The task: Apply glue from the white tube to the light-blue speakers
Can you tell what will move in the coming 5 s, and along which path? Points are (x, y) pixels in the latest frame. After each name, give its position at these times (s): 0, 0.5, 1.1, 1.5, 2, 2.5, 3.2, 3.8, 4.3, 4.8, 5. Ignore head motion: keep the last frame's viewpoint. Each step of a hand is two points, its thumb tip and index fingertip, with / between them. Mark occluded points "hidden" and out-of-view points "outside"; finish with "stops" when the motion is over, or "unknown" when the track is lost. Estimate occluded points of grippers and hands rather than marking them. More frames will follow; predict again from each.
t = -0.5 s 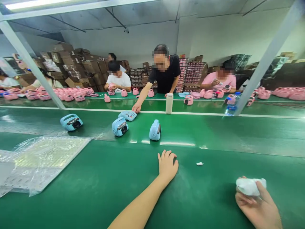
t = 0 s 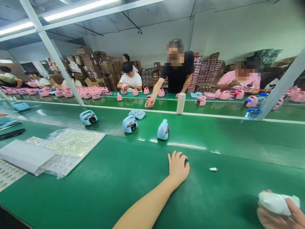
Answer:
white glue tube: (278, 203) (270, 192) (265, 214) outside outside outside outside outside outside outside outside
small white cap with pin: (213, 169) (213, 169) (206, 189) outside outside (221, 195) (222, 193) (225, 195) (225, 185) (238, 194) (240, 194)
left hand: (188, 164)/(188, 161) (213, 171)/(209, 164) (212, 192)/(206, 193) outside outside (219, 196)/(223, 202) (226, 196)/(232, 208) (230, 199)/(237, 211) (228, 187)/(234, 198) (241, 196)/(248, 206) (244, 198)/(249, 205)
right hand: (261, 180)/(255, 179) (276, 189)/(265, 185) (269, 205)/(254, 203) outside outside outside outside outside outside outside outside

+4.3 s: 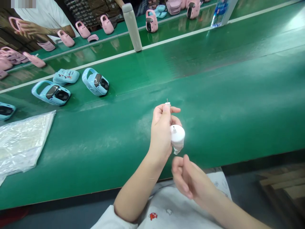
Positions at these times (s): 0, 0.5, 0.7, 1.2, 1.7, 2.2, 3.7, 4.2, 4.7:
white glue tube: (177, 138) (185, 141) (185, 141) (186, 141) (188, 140) (190, 142) (193, 157) (202, 169) (190, 165)
small white cap with pin: (167, 105) (178, 106) (180, 105) (180, 105) (181, 105) (186, 106) (216, 70) (153, 70) hidden
left hand: (168, 105)/(173, 111) (179, 106)/(183, 111) (181, 106)/(184, 110) (180, 106)/(184, 111) (181, 105)/(184, 109) (186, 106)/(188, 111) (216, 67)/(226, 79) (154, 68)/(166, 78) unknown
right hand: (188, 154)/(177, 170) (172, 149)/(176, 138) (175, 147)/(178, 140) (178, 145)/(179, 143) (181, 150)/(179, 141) (187, 151)/(183, 142) (206, 178)/(183, 154) (225, 178)/(175, 149) (209, 172)/(172, 154)

